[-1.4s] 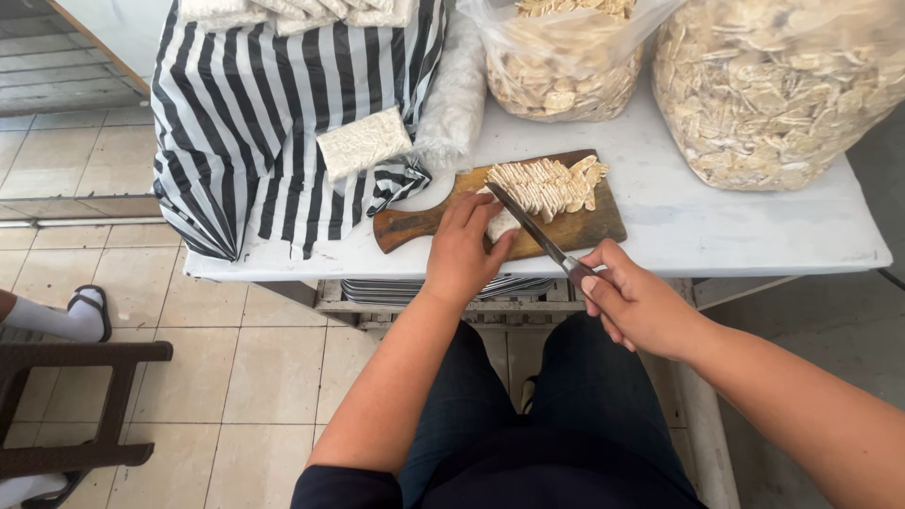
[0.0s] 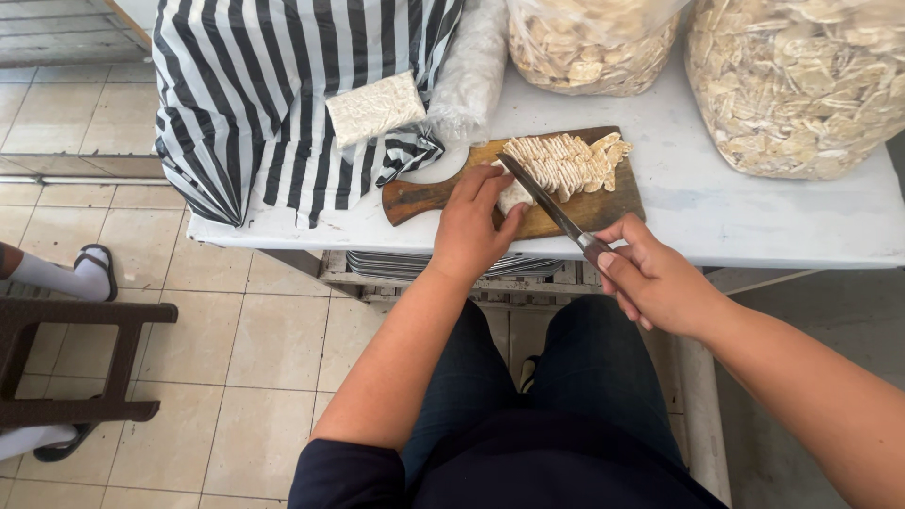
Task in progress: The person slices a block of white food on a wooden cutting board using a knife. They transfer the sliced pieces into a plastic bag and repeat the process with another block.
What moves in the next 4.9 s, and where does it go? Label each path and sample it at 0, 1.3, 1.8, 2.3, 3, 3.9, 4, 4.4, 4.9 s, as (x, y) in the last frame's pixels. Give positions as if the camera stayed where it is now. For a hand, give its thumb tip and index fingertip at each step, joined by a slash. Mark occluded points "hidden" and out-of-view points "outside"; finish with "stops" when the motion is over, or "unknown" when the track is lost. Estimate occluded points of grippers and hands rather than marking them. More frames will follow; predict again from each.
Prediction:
knife with brown handle: (568, 228) (571, 210) (575, 225) (564, 229) (559, 231) (562, 233) (561, 233) (545, 219) (604, 262)
right hand: (602, 260)/(595, 248) (571, 237)/(566, 232) (615, 256)/(606, 242) (602, 267)/(596, 253) (585, 258)/(589, 259) (600, 271)/(593, 258) (594, 268)/(588, 259) (575, 246)/(574, 246) (642, 298)/(636, 294)

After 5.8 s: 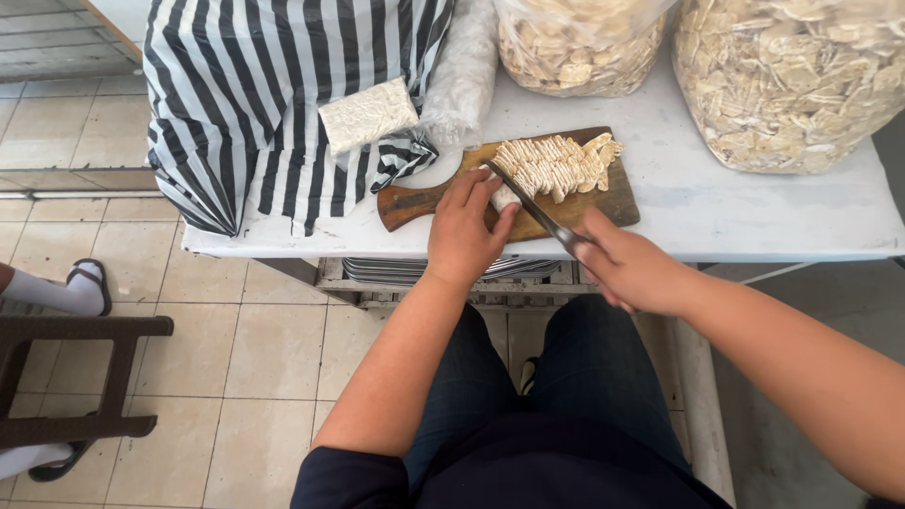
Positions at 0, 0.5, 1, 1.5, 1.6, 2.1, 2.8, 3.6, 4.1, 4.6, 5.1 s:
knife with brown handle: (550, 226) (599, 241) (552, 224) (546, 226) (568, 244) (568, 232) (533, 215) (553, 226) (527, 211) (617, 270) (550, 230)
right hand: (574, 248)/(579, 248) (640, 280)/(636, 277) (588, 257)/(582, 250) (569, 247)/(574, 248) (597, 270)/(600, 270) (606, 267)/(601, 262) (561, 243)/(561, 241) (585, 255)/(581, 251) (549, 235)/(548, 232) (659, 297)/(651, 295) (585, 262)/(579, 254)

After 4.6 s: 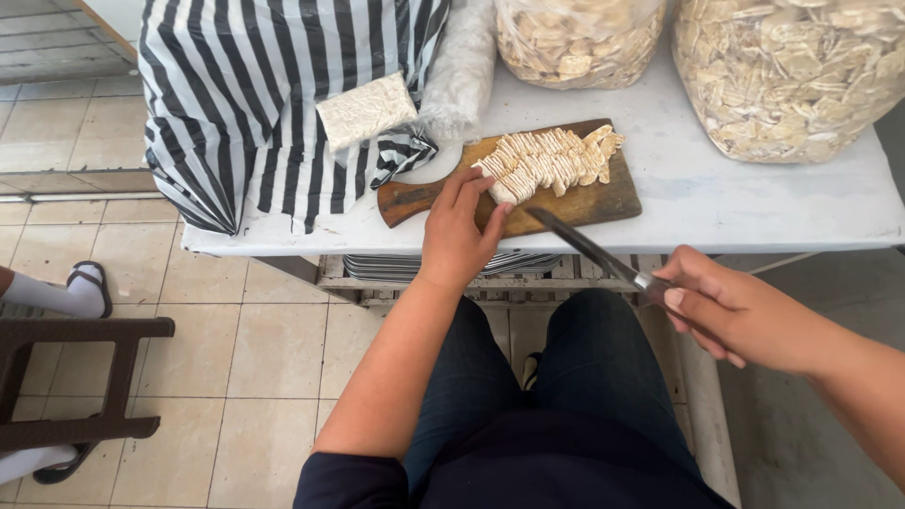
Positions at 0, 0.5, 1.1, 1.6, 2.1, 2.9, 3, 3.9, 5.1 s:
knife with brown handle: (617, 266) (549, 226) (541, 223) (591, 239) (547, 226) (599, 264) (614, 267) (545, 227) (586, 242)
right hand: (660, 292)/(652, 290) (584, 258)/(579, 249) (567, 245)/(568, 243) (631, 273)/(627, 272) (584, 256)/(580, 250) (634, 289)/(633, 287) (655, 290)/(653, 288) (582, 257)/(577, 249) (628, 276)/(625, 273)

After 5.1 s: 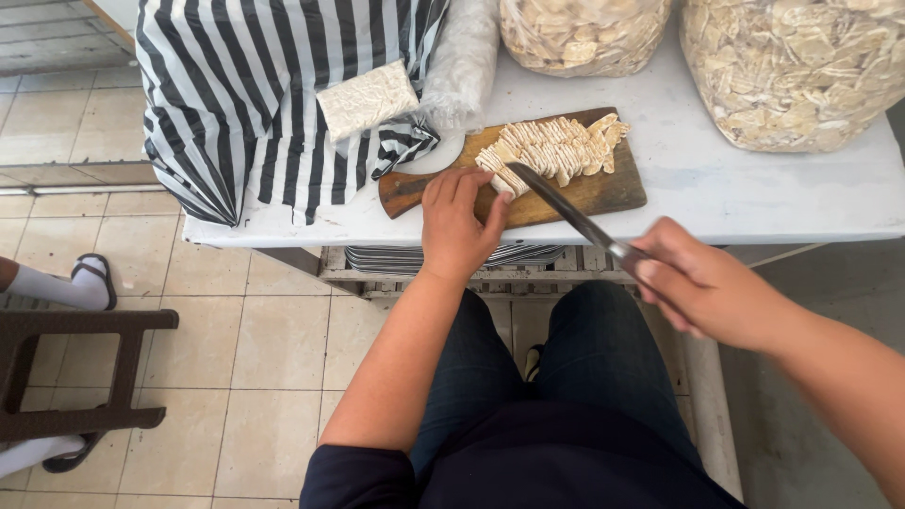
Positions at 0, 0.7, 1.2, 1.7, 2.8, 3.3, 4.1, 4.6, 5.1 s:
knife with brown handle: (594, 233) (567, 230) (543, 215) (613, 262) (550, 222) (614, 262) (572, 240) (560, 237) (632, 255)
right hand: (637, 267)/(633, 265) (600, 261)/(600, 257) (577, 240)/(574, 240) (659, 288)/(648, 283) (587, 248)/(581, 244) (657, 287)/(648, 288) (609, 265)/(605, 266) (593, 261)/(595, 264) (686, 282)/(668, 281)

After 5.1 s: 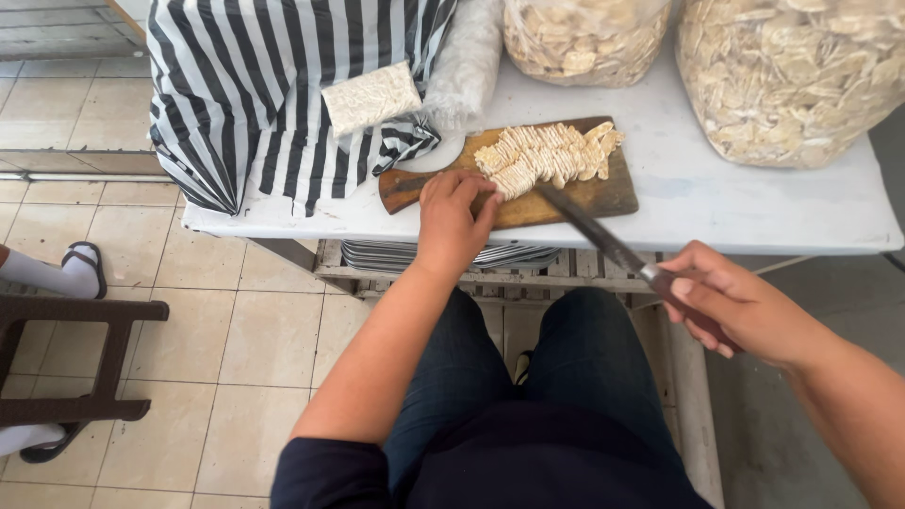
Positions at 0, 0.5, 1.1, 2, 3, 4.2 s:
knife with brown handle: (625, 257) (670, 199) (699, 203) (717, 208) (717, 148) outside
wooden cutting board: (532, 180) (535, 180) (537, 176) outside outside outside
sliced white tempeh: (546, 156) (546, 156) (550, 152) outside outside outside
left hand: (500, 196)/(490, 186) (520, 225)/(493, 145) (450, 203)/(441, 167) (377, 23)/outside outside outside
right hand: (677, 285)/(659, 284) (705, 229)/(696, 224) (731, 243)/(721, 235) (750, 251)/(738, 238) (756, 193)/(741, 178) outside

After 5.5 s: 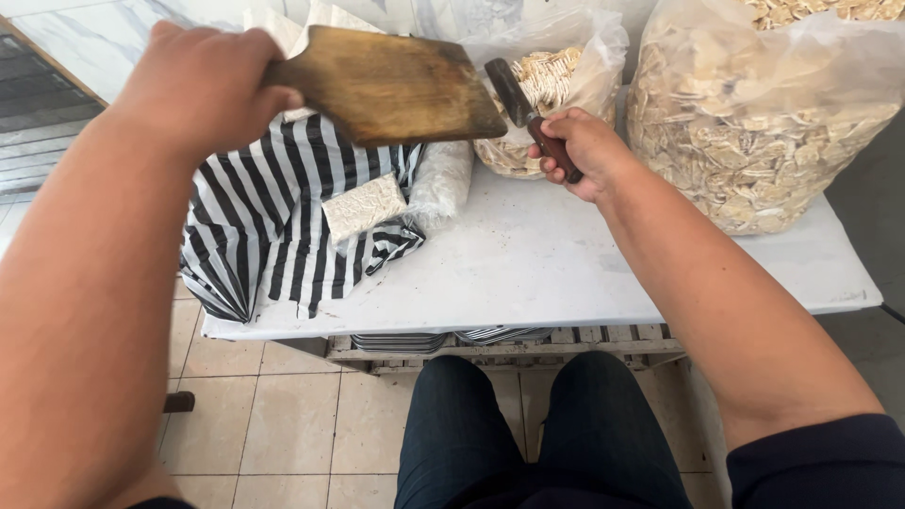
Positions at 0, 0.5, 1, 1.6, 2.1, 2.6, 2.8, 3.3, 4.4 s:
knife with brown handle: (525, 115) (573, 130) (589, 239) (591, 260) (593, 254) (596, 252) stops
wooden cutting board: (389, 88) (474, 252) (518, 255) (530, 250) stops
left hand: (296, 97)/(259, 74) (386, 288)/(375, 260) (452, 291)/(441, 258) (547, 81)/(542, 46) (523, 112)/(536, 82) (509, 105)/(515, 64) (535, 115)/(539, 66) (538, 85)/(530, 67) (476, 0)/(462, 1)
right hand: (547, 124)/(548, 121) (616, 159)/(611, 147) (628, 277)/(626, 265) (626, 295)/(622, 283) (629, 288)/(623, 275) stops

